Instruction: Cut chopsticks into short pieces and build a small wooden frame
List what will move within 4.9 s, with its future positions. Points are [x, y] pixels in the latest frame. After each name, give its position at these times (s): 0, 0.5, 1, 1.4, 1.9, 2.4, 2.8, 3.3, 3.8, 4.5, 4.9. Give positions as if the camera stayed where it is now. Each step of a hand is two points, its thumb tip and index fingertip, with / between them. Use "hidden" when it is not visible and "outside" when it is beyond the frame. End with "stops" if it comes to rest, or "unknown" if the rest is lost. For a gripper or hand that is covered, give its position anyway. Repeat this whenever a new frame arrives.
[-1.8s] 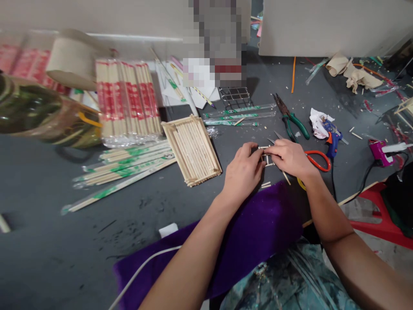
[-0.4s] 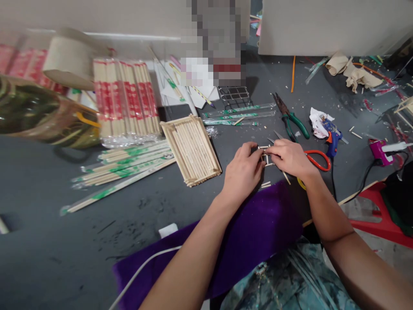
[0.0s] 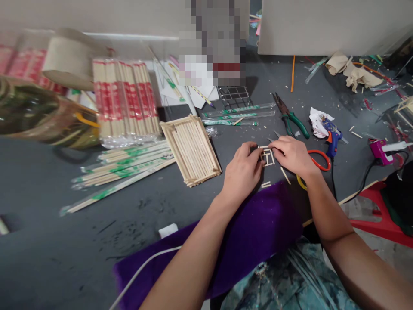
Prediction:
left hand: [261, 162]/[263, 152] [258, 161]/[264, 155] [259, 162]/[265, 153] [259, 161]/[264, 157] [260, 160]/[263, 161] stops
right hand: [275, 149]/[269, 150] [277, 150]/[271, 153] [278, 150]/[272, 154] [279, 150]/[273, 154] [274, 160]/[263, 165] [274, 159]/[265, 165] [282, 152]/[275, 157] stops

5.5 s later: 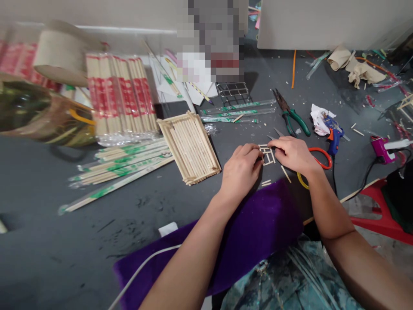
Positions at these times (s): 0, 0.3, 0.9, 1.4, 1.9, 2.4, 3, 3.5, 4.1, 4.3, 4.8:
left hand: [260, 160]/[264, 160] [260, 160]/[264, 160] [260, 160]/[264, 159] [260, 161]/[263, 159] [260, 161]/[264, 159] [260, 160]/[263, 159] [260, 160]/[264, 159] [249, 147]/[254, 146] [226, 148]/[227, 137] [233, 171]/[233, 159] [223, 196]/[229, 191]
right hand: [278, 150]/[268, 149] [278, 150]/[267, 149] [281, 148]/[271, 149] [280, 148]/[271, 150] [278, 150]/[268, 151] [281, 148]/[272, 152] [281, 149]/[272, 152] [297, 132]/[285, 132] [315, 119]/[303, 109] [321, 117]/[314, 101] [309, 168]/[302, 167]

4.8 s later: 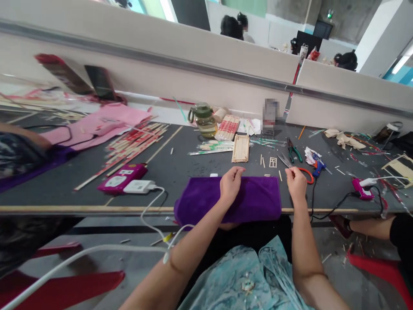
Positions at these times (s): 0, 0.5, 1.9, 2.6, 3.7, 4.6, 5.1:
left hand: [241, 169]/[244, 172] [249, 161]/[249, 158] [248, 149]/[248, 147] [248, 148]/[248, 147] [260, 151]/[261, 156] [257, 150]/[260, 154] [255, 150]/[258, 154]
right hand: [289, 168]/[288, 172] [289, 170]/[288, 172] [274, 152]/[273, 154] [271, 157]/[271, 160] [262, 154]/[260, 157] [273, 154]/[273, 158] [272, 156]/[273, 160]

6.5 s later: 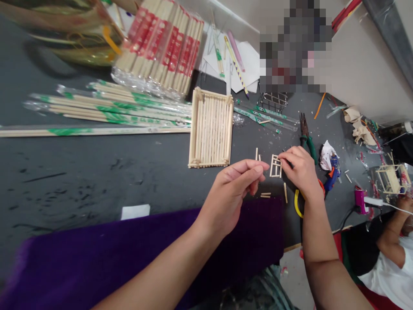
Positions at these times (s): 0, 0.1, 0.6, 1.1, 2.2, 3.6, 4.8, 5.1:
left hand: [267, 167]/[268, 170] [267, 167]/[268, 170] [266, 167]/[268, 170] [266, 167]/[268, 169] [272, 177]/[273, 154] [275, 177]/[270, 158] [264, 182]/[273, 157] [266, 179]/[275, 159]
right hand: [282, 158]/[276, 160] [282, 158]/[276, 160] [283, 157]/[277, 157] [283, 157]/[275, 157] [283, 162]/[281, 164] [283, 162]/[281, 166] [283, 170]/[283, 172] [282, 169]/[281, 170]

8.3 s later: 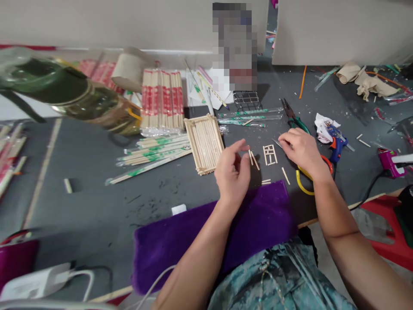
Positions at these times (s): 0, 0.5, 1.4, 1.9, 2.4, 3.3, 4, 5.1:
pair of short chopstick pieces: [267, 182] [267, 182] [267, 178] [285, 169] hidden hidden hidden hidden
left hand: [246, 154]/[245, 142] [238, 159]/[240, 154] [258, 196]/[263, 195] [257, 190]/[261, 190] [257, 177]/[260, 174] [254, 163]/[257, 162] [261, 164]/[255, 144] [243, 182]/[248, 178]
right hand: [283, 141]/[280, 144] [276, 162]/[275, 165] [269, 177]/[269, 179] [288, 172]/[283, 171] [296, 165]/[299, 163] [264, 166]/[265, 169] [277, 164]/[277, 168] [266, 179]/[262, 182]

